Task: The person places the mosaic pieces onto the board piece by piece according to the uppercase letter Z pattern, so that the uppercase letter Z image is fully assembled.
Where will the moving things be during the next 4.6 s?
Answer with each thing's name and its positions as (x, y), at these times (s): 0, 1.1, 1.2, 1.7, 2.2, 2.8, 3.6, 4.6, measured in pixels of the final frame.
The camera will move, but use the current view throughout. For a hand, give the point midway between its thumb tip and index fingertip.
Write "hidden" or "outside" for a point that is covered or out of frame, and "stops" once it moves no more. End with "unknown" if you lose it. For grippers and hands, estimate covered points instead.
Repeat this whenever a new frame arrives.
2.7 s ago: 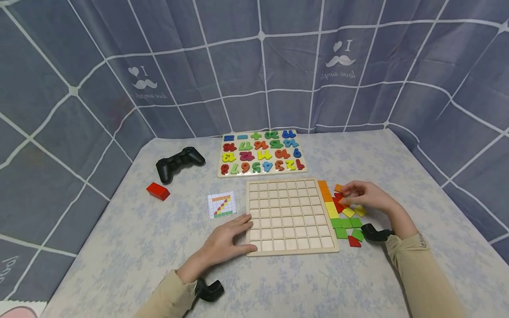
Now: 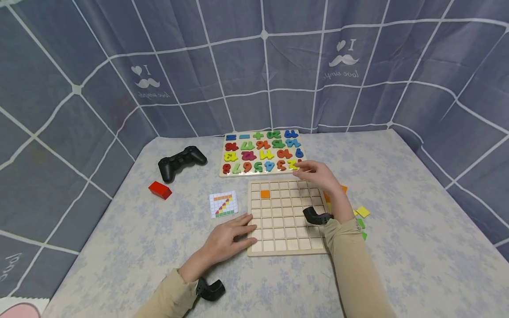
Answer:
orange square tile: (344, 189) (344, 189) (344, 189) (342, 190) (342, 189) (316, 177) (274, 194) (275, 194)
right hand: (292, 169) (336, 176) (337, 177) (337, 182) (337, 186) (314, 176) (272, 190) (316, 172)

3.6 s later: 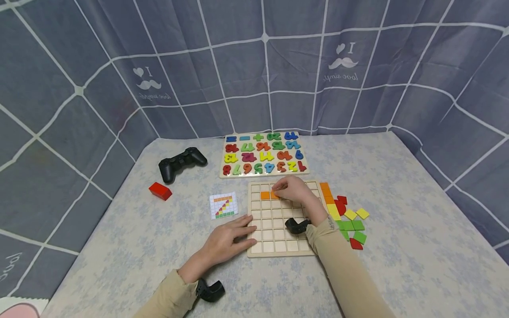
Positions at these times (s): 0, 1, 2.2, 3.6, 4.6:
orange square tile: (324, 185) (324, 185) (325, 186) (318, 180) (284, 194)
right hand: (272, 191) (315, 174) (321, 183) (314, 179) (283, 190)

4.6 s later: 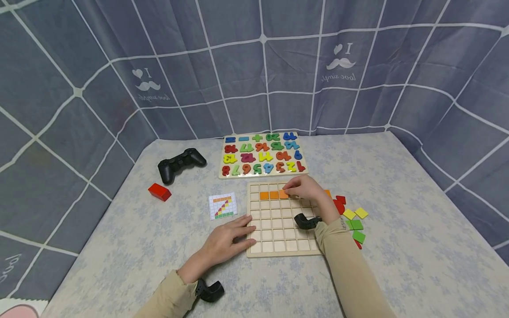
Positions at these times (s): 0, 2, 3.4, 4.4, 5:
orange square tile: (328, 193) (328, 193) (326, 193) (313, 186) (294, 194)
right hand: (282, 191) (321, 183) (321, 191) (309, 185) (289, 189)

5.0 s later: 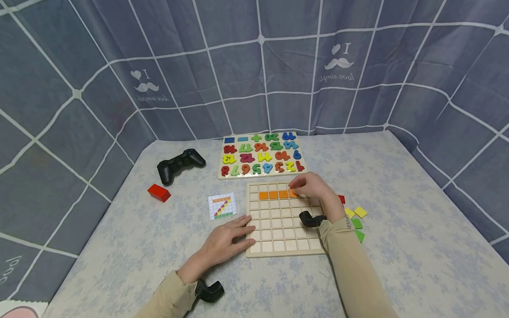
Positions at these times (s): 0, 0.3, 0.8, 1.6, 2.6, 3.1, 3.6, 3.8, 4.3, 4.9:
orange square tile: (328, 201) (328, 201) (328, 201) (328, 201) (327, 201) (327, 201) (328, 201) (328, 199) (312, 190) (303, 193)
right hand: (288, 189) (288, 191) (300, 184) (320, 192) (323, 200) (323, 201) (324, 200) (323, 199) (309, 187) (301, 190)

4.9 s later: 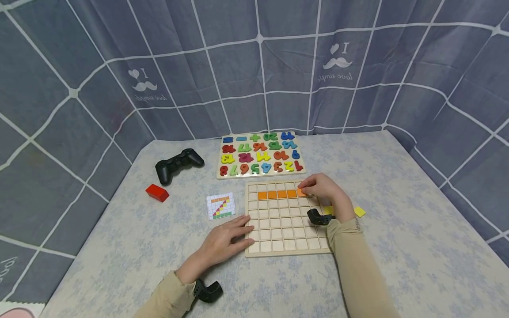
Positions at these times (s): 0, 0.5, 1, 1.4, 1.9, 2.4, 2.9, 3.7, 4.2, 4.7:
yellow square tile: (360, 211) (360, 211) (360, 211) (360, 211) (360, 211) (357, 210) (357, 209) (322, 202) (304, 201) (303, 201)
right hand: (299, 190) (299, 184) (318, 179) (335, 191) (347, 203) (351, 208) (351, 210) (319, 200) (301, 199) (312, 204)

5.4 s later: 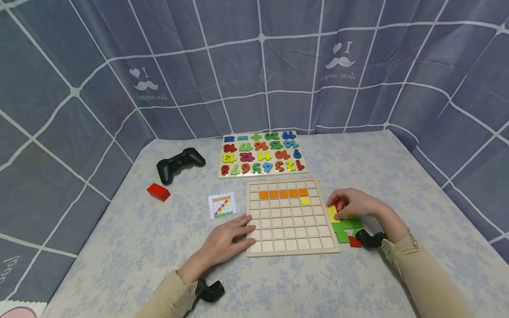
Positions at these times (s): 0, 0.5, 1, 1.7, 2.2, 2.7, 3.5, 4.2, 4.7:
yellow square tile: (332, 209) (333, 210) (334, 211) (311, 209) (298, 211) stops
right hand: (330, 213) (332, 213) (333, 213) (309, 209) (296, 209) (310, 209) (330, 219) stops

